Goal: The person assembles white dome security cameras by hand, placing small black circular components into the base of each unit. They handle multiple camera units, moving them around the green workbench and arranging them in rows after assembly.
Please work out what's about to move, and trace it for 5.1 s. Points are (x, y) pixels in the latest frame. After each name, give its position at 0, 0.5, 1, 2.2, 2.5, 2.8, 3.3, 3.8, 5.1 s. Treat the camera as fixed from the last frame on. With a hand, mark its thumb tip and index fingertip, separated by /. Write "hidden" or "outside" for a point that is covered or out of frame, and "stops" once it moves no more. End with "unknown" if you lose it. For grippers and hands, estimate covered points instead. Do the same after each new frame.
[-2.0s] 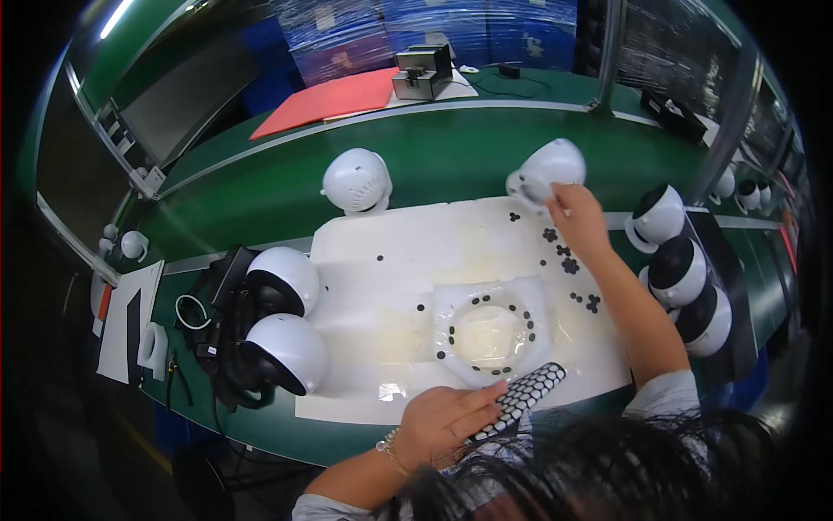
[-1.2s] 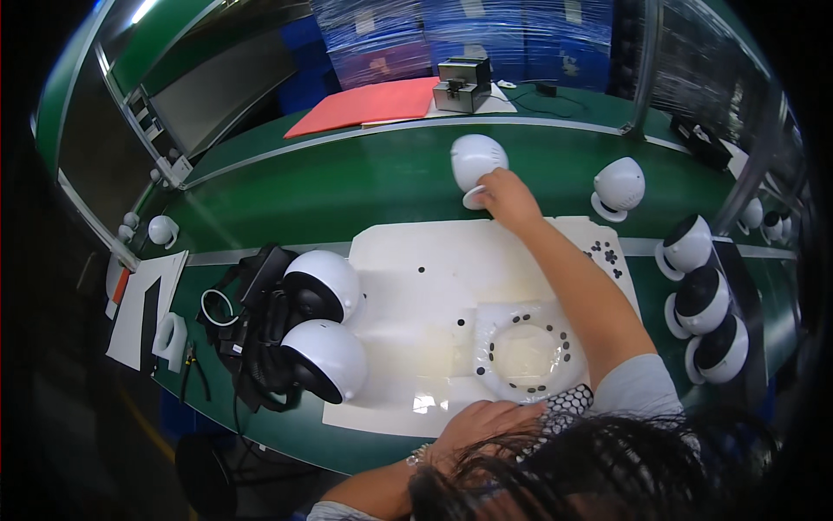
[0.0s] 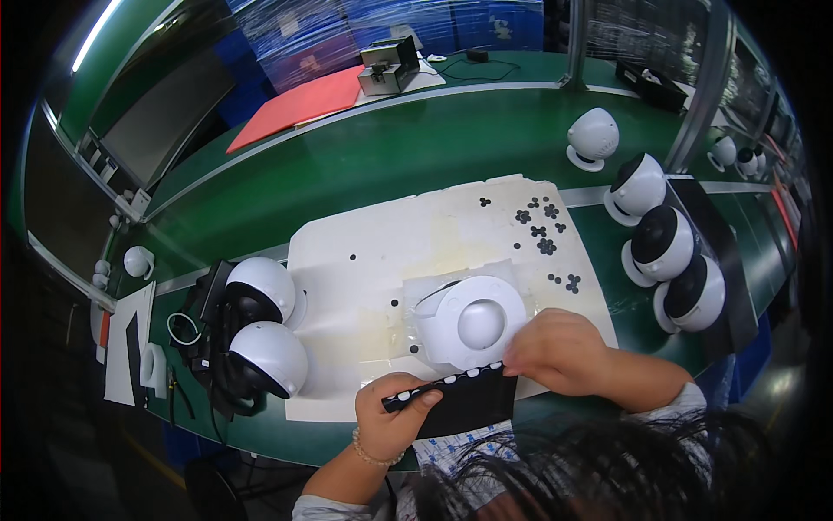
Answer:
black adhesive pad sheet: (462, 401) (459, 399) (459, 402) (480, 394) (480, 392) (481, 393) (484, 392) (484, 395) (478, 400)
left hand: (437, 394)/(423, 384) (438, 396)/(417, 384) (442, 397)/(428, 390) (455, 405)/(456, 389) (454, 406)/(456, 389) (456, 406)/(455, 390) (462, 409)/(459, 390) (466, 415)/(465, 391) (458, 398)/(461, 385)
right hand: (513, 375)/(510, 364) (516, 371)/(509, 361) (506, 379)/(496, 373) (512, 289)/(524, 211) (512, 293)/(519, 220) (510, 295)/(525, 216) (522, 293)/(523, 259) (480, 304)/(469, 253) (500, 368)/(494, 353)

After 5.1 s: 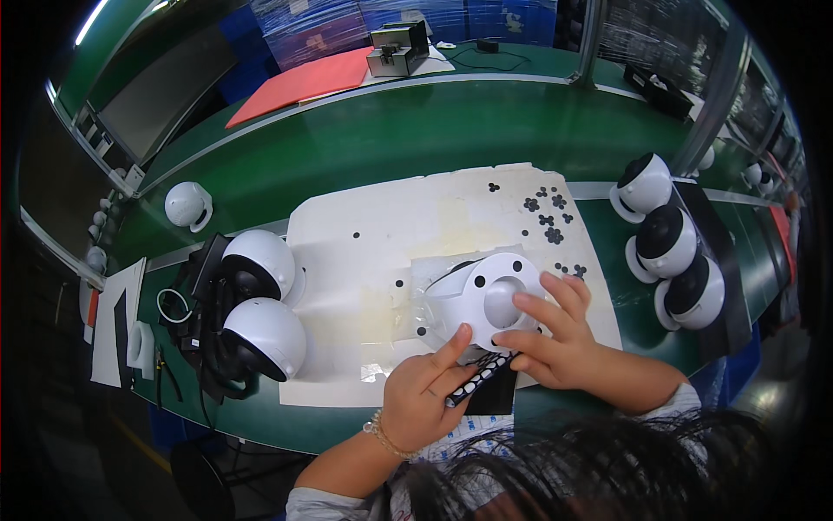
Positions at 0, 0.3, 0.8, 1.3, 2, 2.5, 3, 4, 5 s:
white dome camera: (484, 301) (490, 299) (495, 297) (500, 295) (504, 293) (504, 290) (499, 292) (654, 129) (654, 129)
white dome camera: (187, 206) (187, 206) (187, 206) (187, 206) (187, 206) (187, 206) (187, 206) (270, 171) (483, 300)
left hand: (464, 384)/(470, 370) (465, 381)/(467, 370) (466, 381)/(465, 370) (467, 380)/(463, 371) (464, 380)/(462, 370) (464, 381)/(464, 370) (464, 384)/(463, 370) (477, 416)/(486, 404) (452, 376)/(442, 363)
right hand: (511, 353)/(506, 338) (499, 381)/(496, 372) (537, 325)/(535, 318) (533, 331)/(533, 320) (540, 323)/(538, 316) (533, 330)/(533, 319) (533, 315)/(516, 306) (297, 227)/(299, 207) (531, 315)/(542, 269)

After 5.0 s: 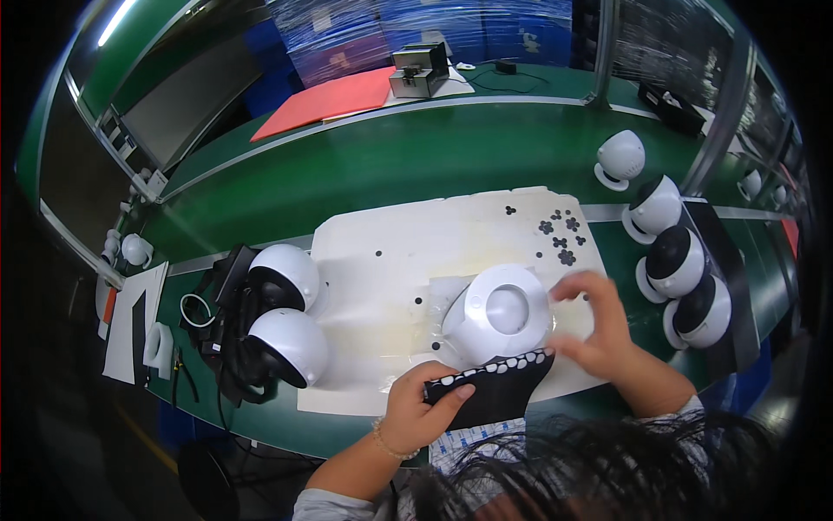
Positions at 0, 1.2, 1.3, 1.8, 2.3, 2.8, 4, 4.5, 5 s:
black adhesive pad sheet: (492, 388) (480, 408) (481, 407) (503, 387) (509, 391) (506, 393) (504, 395) (506, 395) (502, 401)
left hand: (466, 388)/(457, 375) (474, 399)/(474, 383) (474, 400)/(475, 383) (476, 398)/(485, 375) (477, 416)/(479, 390) (475, 409)/(480, 389) (469, 405)/(481, 385) (487, 397)/(481, 385) (486, 401)/(479, 388)
right hand: (542, 331)/(552, 288) (501, 414)/(489, 407) (498, 416)/(486, 407) (533, 312)/(538, 256) (526, 288)/(518, 223) (525, 303)/(515, 257) (530, 354)/(530, 351) (532, 367)/(533, 351) (525, 385)/(521, 378)

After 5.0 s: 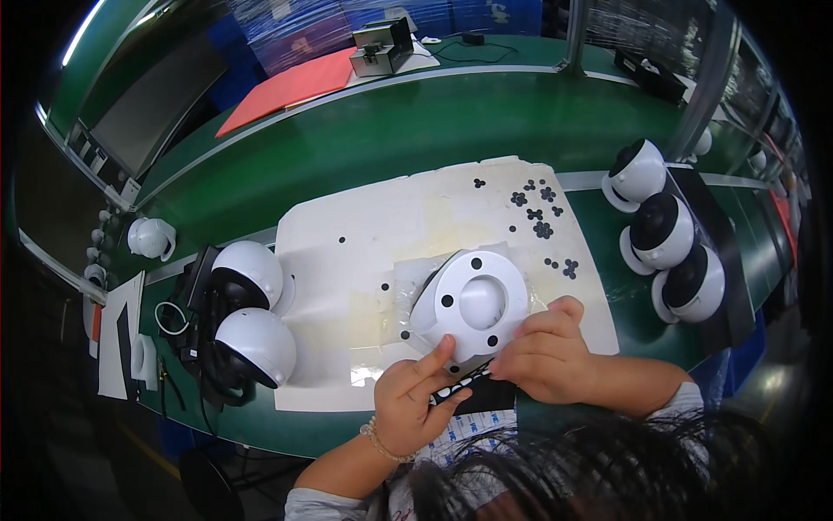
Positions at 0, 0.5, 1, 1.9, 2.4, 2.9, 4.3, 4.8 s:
white dome camera: (470, 305) (467, 306) (467, 309) (469, 305) (462, 315) (462, 316) (597, 127) (597, 127)
white dome camera: (154, 238) (154, 238) (154, 238) (154, 238) (154, 238) (154, 238) (243, 195) (363, 161)
black adhesive pad sheet: (478, 392) (489, 379) (489, 378) (486, 378) (480, 384) (474, 387) hidden hidden
left hand: (462, 392)/(453, 379) (460, 391)/(449, 383) (459, 393)/(449, 385) (460, 396)/(448, 387) (447, 400)/(439, 390) (444, 400)/(436, 390) (441, 408)/(476, 391) (430, 402)/(463, 381)
right hand: (501, 374)/(495, 368) (524, 302)/(520, 298) (524, 313)/(519, 303) (519, 286)/(500, 290) (519, 312)/(504, 311) (506, 313)/(492, 310) (256, 240)/(255, 224) (388, 119)/(391, 128)

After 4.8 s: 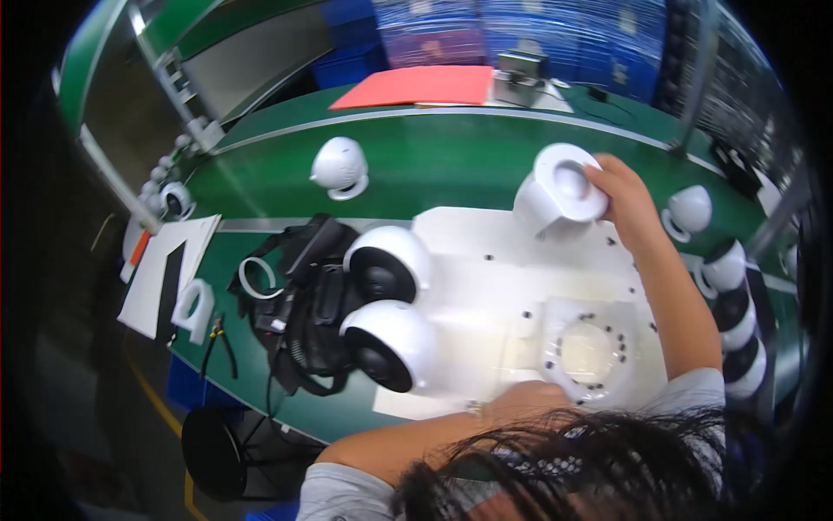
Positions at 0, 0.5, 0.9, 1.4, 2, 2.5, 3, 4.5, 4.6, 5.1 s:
white dome camera: (560, 193) (616, 340) (631, 343) (631, 343) (631, 343) (631, 343) (631, 343) (623, 351) (619, 352) (626, 348)
black adhesive pad sheet: hidden (604, 413) (613, 408) (602, 409) (596, 406) (601, 408) (588, 406) (588, 417) stops
left hand: (539, 429)/(581, 413) (587, 409)/(588, 385) (588, 397)/(576, 393) (575, 403)/(565, 398) (579, 402)/(567, 397) (572, 410)/(567, 399) (570, 410)/(570, 398) (547, 441)/(560, 420) (540, 443)/(553, 424) (550, 440)/(558, 419)
right hand: (589, 164)/(581, 171) (649, 337)/(653, 313) (645, 398)/(653, 366) (645, 397)/(656, 380) (633, 397)/(640, 381) (651, 394)/(654, 381) (671, 371)/(672, 357) (655, 324)/(674, 260) (655, 325)/(673, 262) (662, 331)/(682, 296)

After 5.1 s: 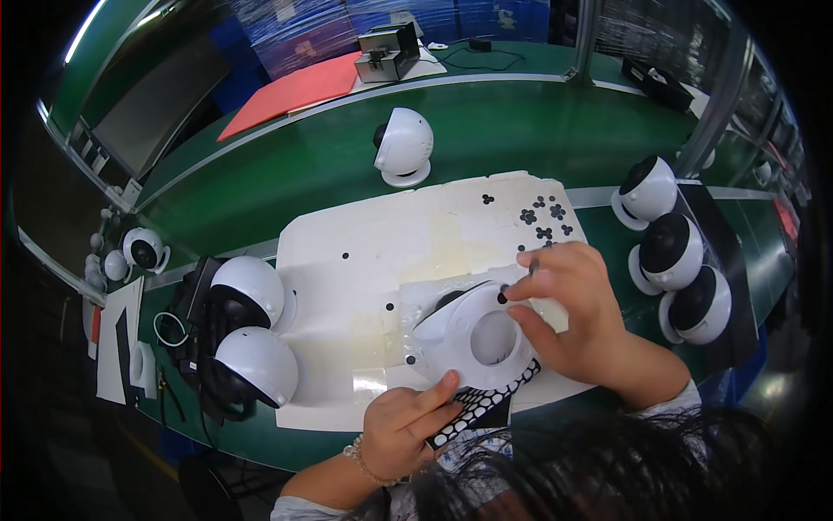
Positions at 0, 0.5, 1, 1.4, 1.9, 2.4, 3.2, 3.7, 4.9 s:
white dome camera: (475, 337) (463, 345) (472, 335) (468, 336) (474, 336) (480, 334) (484, 322) (470, 132) (528, 138)
black adhesive pad sheet: (485, 405) (482, 410) (478, 408) (477, 412) (472, 419) (487, 404) (489, 402) (503, 394) (478, 413)
left hand: (447, 433)/(449, 412) (456, 438)/(458, 402) (449, 420)/(458, 401) (452, 413)/(454, 403) (465, 411)/(455, 404) (461, 411)/(456, 407) (463, 417)/(457, 409) (460, 424)/(470, 396) (454, 404)/(441, 395)
right hand: (524, 308)/(516, 268) (482, 327)/(463, 272) (510, 368)/(509, 357) (499, 376)/(501, 371) (492, 411)/(487, 401) (536, 350)/(535, 343) (523, 316)/(512, 308) (469, 181)/(471, 172) (499, 394)/(499, 359)

